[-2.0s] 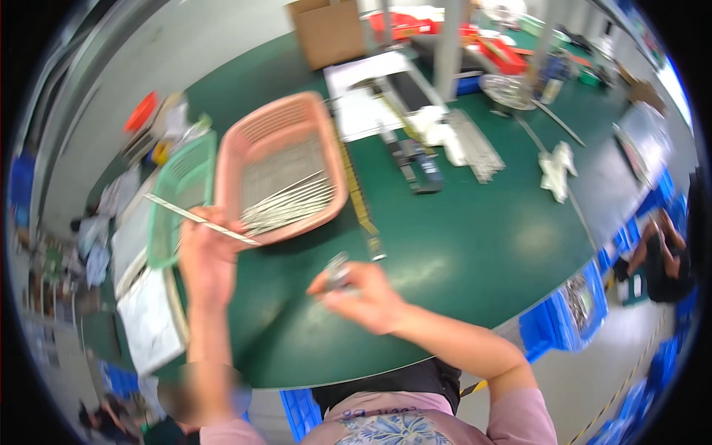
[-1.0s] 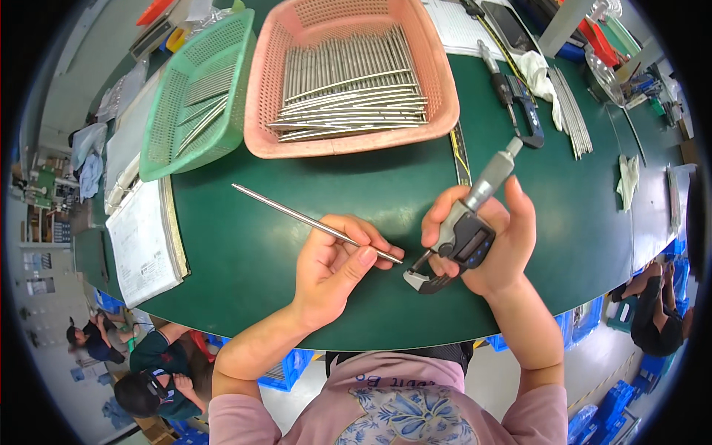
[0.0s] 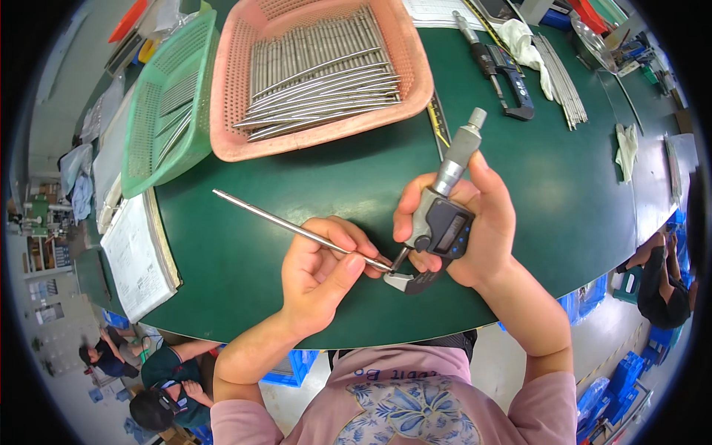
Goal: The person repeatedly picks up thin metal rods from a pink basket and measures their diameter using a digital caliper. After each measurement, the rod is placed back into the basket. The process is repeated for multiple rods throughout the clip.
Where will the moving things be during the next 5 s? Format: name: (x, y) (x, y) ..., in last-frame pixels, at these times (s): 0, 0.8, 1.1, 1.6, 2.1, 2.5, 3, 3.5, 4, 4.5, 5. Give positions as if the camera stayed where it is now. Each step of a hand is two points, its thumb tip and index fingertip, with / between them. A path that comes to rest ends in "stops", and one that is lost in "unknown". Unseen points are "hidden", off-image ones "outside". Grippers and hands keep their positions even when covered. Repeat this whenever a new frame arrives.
grey digital micrometer: (441, 217) (437, 219) (437, 220) (440, 221) (432, 220) (410, 221) (387, 226) (388, 224) (406, 220) (422, 217) (443, 205)
thin steel rod: (303, 231) (299, 231) (301, 232) (304, 233) (300, 232) (266, 189) (553, 77) (560, 86) hidden hidden hidden
thin steel rod: (316, 67) (316, 67) (316, 67) (316, 67) (316, 67) (316, 67) (320, 65) (324, 63) (327, 61) (253, 59) (288, 218)
left hand: (361, 261)/(350, 244) (365, 262)/(345, 241) (369, 266)/(349, 242) (371, 267)/(351, 244) (365, 263)/(346, 242) (342, 231)/(329, 204) (569, 96)/(556, 102) (540, 46)/(529, 59) (282, 80)/(281, 76) (283, 77)/(287, 79) (322, 229)/(328, 218)
right hand: (484, 149)/(407, 208) (477, 149)/(401, 203) (477, 149)/(404, 204) (477, 151)/(404, 210) (467, 154)/(394, 202) (441, 159)/(371, 205) (413, 160)/(359, 210) (412, 162)/(354, 209) (437, 157)/(372, 203) (457, 153)/(385, 194) (482, 146)/(410, 180)

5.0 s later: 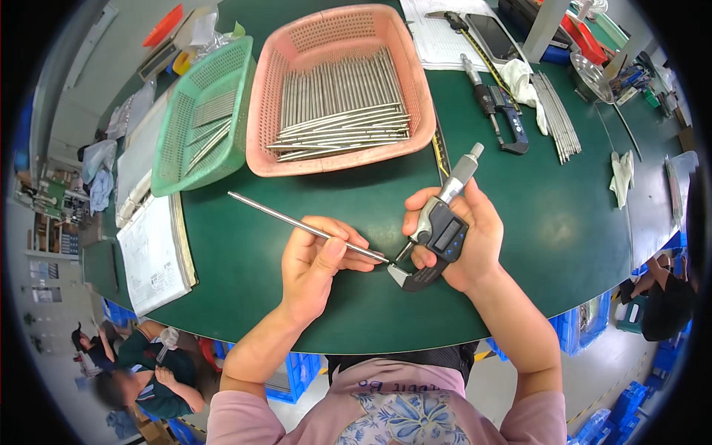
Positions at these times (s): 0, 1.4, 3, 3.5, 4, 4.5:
thin steel rod: (308, 228) (319, 232) hidden (322, 236) stops
right hand: (476, 176)/(413, 204) (470, 175)/(407, 216) (467, 175)/(404, 218) (468, 176)/(402, 218) (468, 176)/(404, 221) (462, 179)/(399, 215)

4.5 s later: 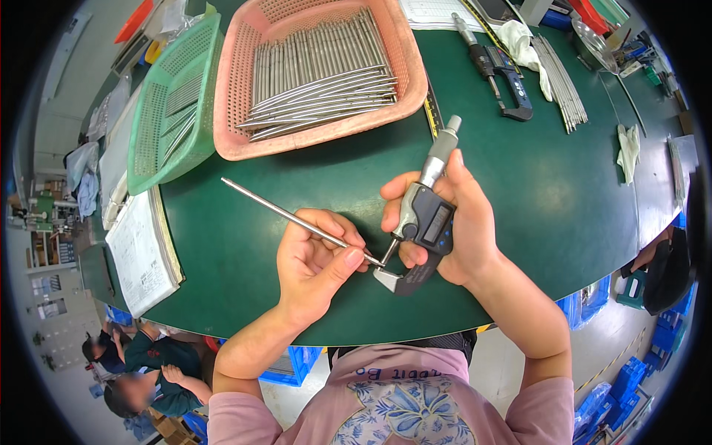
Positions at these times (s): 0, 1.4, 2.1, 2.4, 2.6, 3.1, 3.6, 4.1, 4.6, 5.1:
grey digital micrometer: (427, 215) (431, 215) (411, 226) (408, 235) (412, 236) (406, 235) (408, 202) (374, 177) hidden hidden
thin steel rod: (301, 222) (303, 235) (275, 263) (277, 265) (280, 266) (275, 267) (321, 241) hidden hidden hidden
left hand: (359, 254)/(336, 228) (366, 264)/(345, 225) (353, 268)/(328, 252) (353, 268)/(329, 252) (354, 267)/(333, 254) (350, 266)/(329, 255) (334, 246)/(328, 233) (299, 217)/(299, 208) (299, 211)/(289, 203) (291, 209)/(284, 203)
right hand: (462, 149)/(390, 193) (466, 145)/(395, 206) (397, 232)/(383, 239) (377, 267)/(379, 252) (378, 267)/(382, 252) (378, 259)/(376, 250) (427, 219)/(393, 207) (374, 245)/(356, 232) (348, 271)/(328, 251) (331, 255)/(305, 237)

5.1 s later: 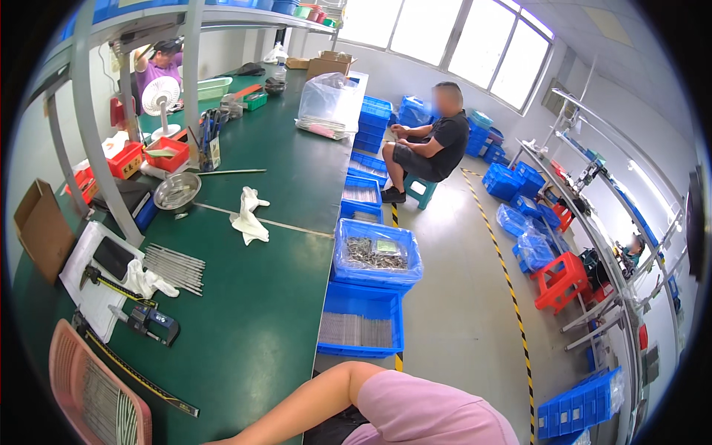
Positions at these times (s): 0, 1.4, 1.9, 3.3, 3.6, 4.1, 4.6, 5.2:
right hand: outside (176, 400)/outside (173, 399)/outside (171, 401)/outside (172, 403)/outside (171, 407)/outside (180, 422)/outside (172, 399)/outside

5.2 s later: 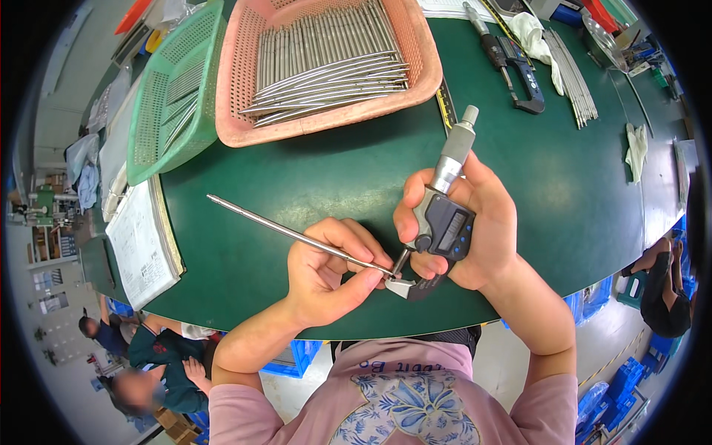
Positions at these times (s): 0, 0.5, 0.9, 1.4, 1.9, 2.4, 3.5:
grey digital micrometer: (443, 217) (444, 216) (441, 215) (447, 212) (455, 216) (449, 224) (455, 315)
thin steel rod: (301, 237) (303, 238) (299, 236) (307, 235) (325, 167) (343, 152) (539, 63)
left hand: (376, 275)/(365, 256) (376, 276)/(364, 253) (374, 273)/(362, 252) (381, 274)/(368, 255) (406, 222)/(389, 215) (395, 209)/(388, 198) (552, 80)/(546, 91)
right hand: (477, 143)/(412, 198) (481, 139)/(414, 203) (482, 140)/(409, 202) (484, 139)/(418, 195) (480, 146)/(439, 178) (475, 175)/(438, 186) (490, 310)/(415, 337)

